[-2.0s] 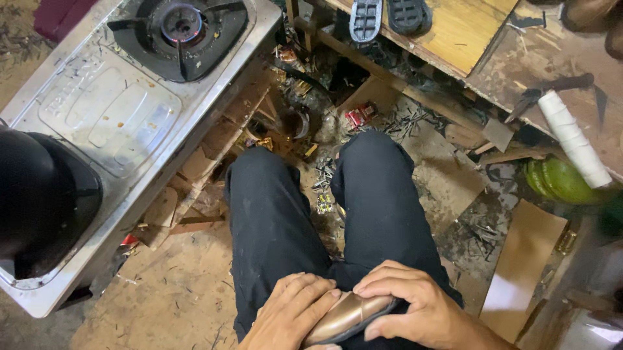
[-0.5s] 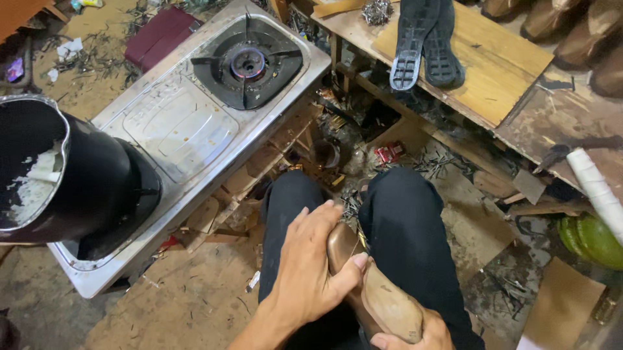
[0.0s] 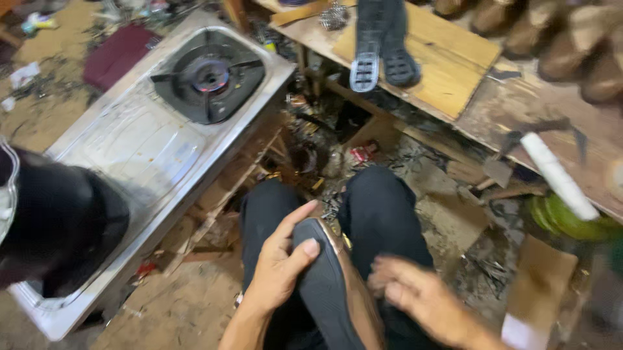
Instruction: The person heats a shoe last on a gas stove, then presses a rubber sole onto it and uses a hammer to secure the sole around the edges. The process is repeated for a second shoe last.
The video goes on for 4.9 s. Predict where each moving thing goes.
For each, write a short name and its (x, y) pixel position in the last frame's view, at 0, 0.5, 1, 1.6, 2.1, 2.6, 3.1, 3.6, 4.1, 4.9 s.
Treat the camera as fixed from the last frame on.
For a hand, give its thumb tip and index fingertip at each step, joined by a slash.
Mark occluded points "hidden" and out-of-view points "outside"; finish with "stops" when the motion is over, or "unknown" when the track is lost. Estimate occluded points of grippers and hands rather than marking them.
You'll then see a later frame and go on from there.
bronze shoe on last with black sole: (336, 290) (357, 299) (362, 289) (354, 243) (356, 237) (355, 240) (387, 320) outside (404, 317) (345, 260)
hammer with white wrapped handle: (550, 165) (557, 163) (459, 312) (411, 222) (411, 204) (420, 195) (498, 334) (506, 342) (507, 326) outside
left hand: (314, 244)/(315, 207) (315, 234)/(332, 219) (345, 213)/(356, 216) (348, 203)/(353, 205) (375, 221)/(353, 203) (375, 227)/(357, 191) (407, 335)/(396, 291) outside/(420, 309) outside/(418, 316) (333, 262)/(371, 270)
right hand: (389, 293)/(386, 256) (533, 161)/(546, 138) (420, 311)/(417, 290) (394, 240)/(395, 227) (391, 228)/(388, 226) (398, 216)/(385, 211) outside/(428, 318) outside/(442, 335) (456, 318)/(450, 281) (402, 338)/(406, 317)

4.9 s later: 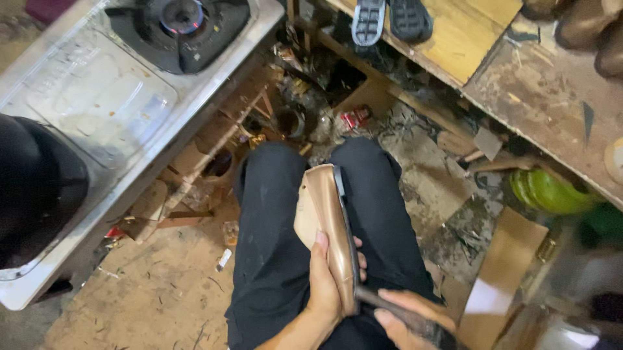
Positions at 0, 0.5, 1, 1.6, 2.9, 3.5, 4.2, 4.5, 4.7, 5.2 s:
bronze shoe on last with black sole: (329, 233) (326, 229) (331, 223) (334, 244) (329, 209) (332, 261) (319, 312) (325, 307) (353, 262) (325, 245)
hammer with white wrapped handle: (421, 326) (411, 271) (406, 241) (415, 256) (417, 212) (415, 288) (436, 315) (374, 300) (427, 291) (446, 297)
left hand: (316, 236)/(355, 244) (316, 232)/(354, 240) (317, 231)/(361, 240) (314, 221)/(322, 196) (338, 184)/(335, 178) (342, 280)/(333, 241) (318, 315)/(321, 305) (321, 322)/(320, 290) (281, 308)/(293, 279) (314, 242)/(344, 245)
right hand: (380, 308)/(385, 289) (379, 263)/(378, 255) (380, 227)/(377, 225) (397, 248)/(384, 244) (385, 206)/(380, 206) (404, 296)/(389, 272) (411, 327)/(380, 299) (363, 316)/(352, 263) (370, 308)/(381, 239) (412, 289)/(401, 267)

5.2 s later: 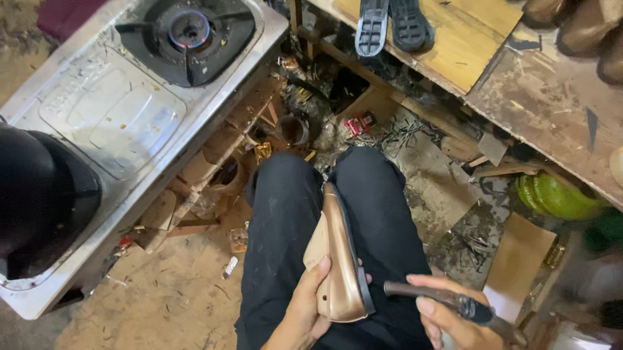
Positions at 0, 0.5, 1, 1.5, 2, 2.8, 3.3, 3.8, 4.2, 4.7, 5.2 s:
bronze shoe on last with black sole: (337, 258) (339, 256) (337, 254) (333, 247) (341, 244) (332, 186) (334, 186) (338, 182) (339, 184) (344, 188) (345, 184)
hammer with white wrapped handle: (459, 311) (442, 299) (430, 278) (447, 303) (418, 304) (485, 305) (504, 282) (439, 237) (414, 217) (593, 271) (409, 235)
left hand: (326, 256)/(356, 258) (332, 262)/(344, 252) (334, 266)/(338, 253) (325, 251)/(344, 248) (339, 265)/(343, 236) (282, 198)/(279, 178) (284, 199)/(279, 178) (318, 215)/(323, 153) stops
right hand: (425, 303)/(412, 280) (402, 305)/(398, 297) (395, 287)/(390, 281) (403, 311)/(402, 303) (389, 318)/(388, 294) (487, 324)/(492, 266) (446, 306)/(438, 262) (413, 267)/(411, 231) (392, 246)/(393, 223) (538, 277)/(539, 236) (393, 258)/(404, 245)

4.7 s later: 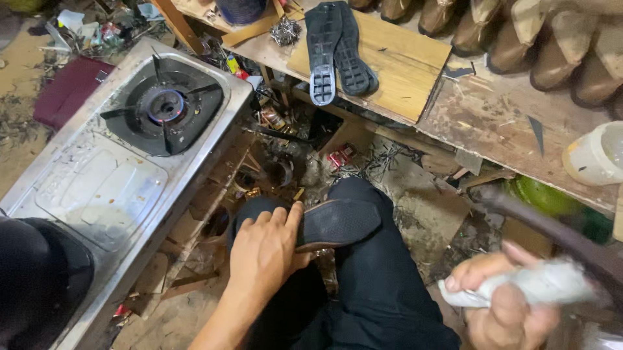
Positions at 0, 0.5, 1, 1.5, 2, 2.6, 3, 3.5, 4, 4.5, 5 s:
bronze shoe on last with black sole: (326, 226) (327, 222) (323, 223) (325, 219) (322, 220) (320, 221) (324, 222) (321, 222) (342, 259) (381, 293) (364, 300)
hammer with white wrapped handle: (535, 277) (396, 261) (416, 261) (474, 270) (441, 305) (389, 242) (492, 260) (518, 161) (521, 154) stops
left hand: (306, 256)/(298, 202) (306, 255)/(302, 199) (304, 257)/(301, 201) (305, 250)/(297, 199) (304, 252)/(294, 201) (303, 251)/(290, 201) (302, 254)/(292, 202) (318, 271)/(295, 217) (330, 287)/(338, 249) (328, 301)/(322, 247) (300, 295)/(298, 264)
right hand: (508, 287)/(503, 247) (390, 285)/(399, 270) (408, 303)/(397, 292) (419, 272)/(409, 261) (375, 300)/(370, 289) (386, 271)/(385, 245) (441, 266)/(437, 240) (502, 178)/(521, 162) (412, 263)/(410, 220) (415, 301)/(412, 296) (411, 319)/(406, 308)

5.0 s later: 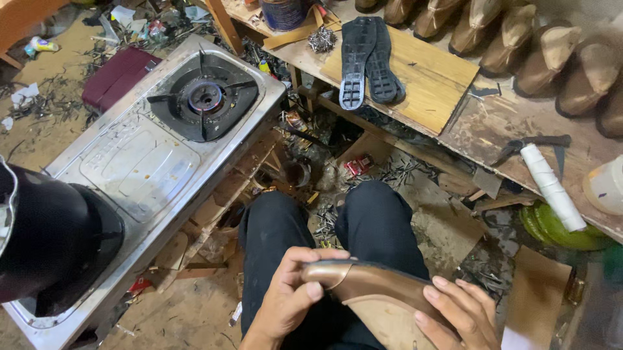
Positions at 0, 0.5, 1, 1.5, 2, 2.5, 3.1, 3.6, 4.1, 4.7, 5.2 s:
bronze shoe on last with black sole: (380, 301) (374, 328) (369, 320) (362, 316) (363, 296) (358, 308) (331, 317) (334, 271) (339, 266) (336, 245) (333, 266)
hammer with white wrapped handle: (545, 177) (545, 177) (545, 177) (545, 177) (545, 177) (545, 177) (545, 177) (535, 160) (439, 279) (437, 263) (499, 199)
left hand: (319, 288)/(319, 259) (332, 338)/(336, 311) (320, 316)/(319, 254) (306, 249)/(323, 251) (309, 255)/(329, 260) (326, 312)/(355, 275) (313, 329)/(325, 282) (336, 237)/(347, 228) (343, 235)/(352, 232) (348, 226)/(353, 224) (336, 232)/(344, 226)
right hand: (424, 326)/(419, 314) (417, 345)/(414, 332) (416, 346)/(413, 326) (448, 332)/(416, 295) outside/(421, 295) (388, 327)/(384, 285) (373, 329)/(371, 294) (514, 152)/(530, 140) (413, 278)/(399, 259) (388, 268)/(385, 251) (463, 184)/(471, 163)

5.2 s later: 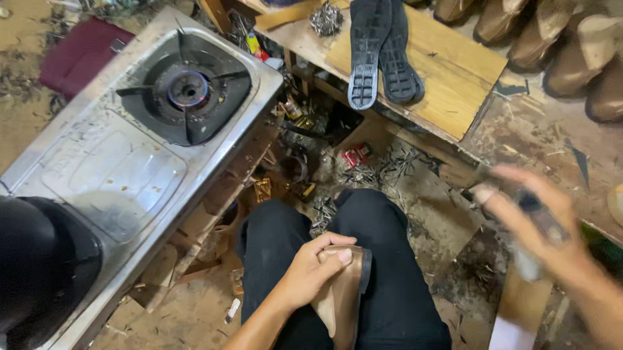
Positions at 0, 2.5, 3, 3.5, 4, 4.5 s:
bronze shoe on last with black sole: (343, 292) hidden outside outside outside hidden
hammer with white wrapped handle: (531, 224) (583, 181) stops
bronze shoe on last without sole: hidden outside outside outside (385, 280) (369, 324)
left hand: (347, 254)/(354, 244) (282, 213)/(274, 221) (293, 212)/(279, 221) (287, 206)/(270, 217) (363, 283)/(357, 246) outside/(353, 266)

